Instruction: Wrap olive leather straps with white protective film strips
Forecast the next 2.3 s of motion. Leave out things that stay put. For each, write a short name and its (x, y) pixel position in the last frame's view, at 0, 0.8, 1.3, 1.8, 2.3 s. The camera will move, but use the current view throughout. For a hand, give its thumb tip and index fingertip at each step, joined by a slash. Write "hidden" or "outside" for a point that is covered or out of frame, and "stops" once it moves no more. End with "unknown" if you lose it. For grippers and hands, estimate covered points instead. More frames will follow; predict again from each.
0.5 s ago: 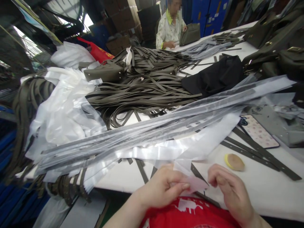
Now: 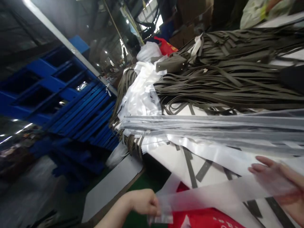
long translucent white film strip: (228, 192) (203, 167) (202, 163) (226, 187) (238, 188)
left hand: (163, 219)/(155, 220) (161, 180)/(158, 190) (201, 174)/(210, 182) (228, 201)/(224, 210) (243, 207)/(229, 212)

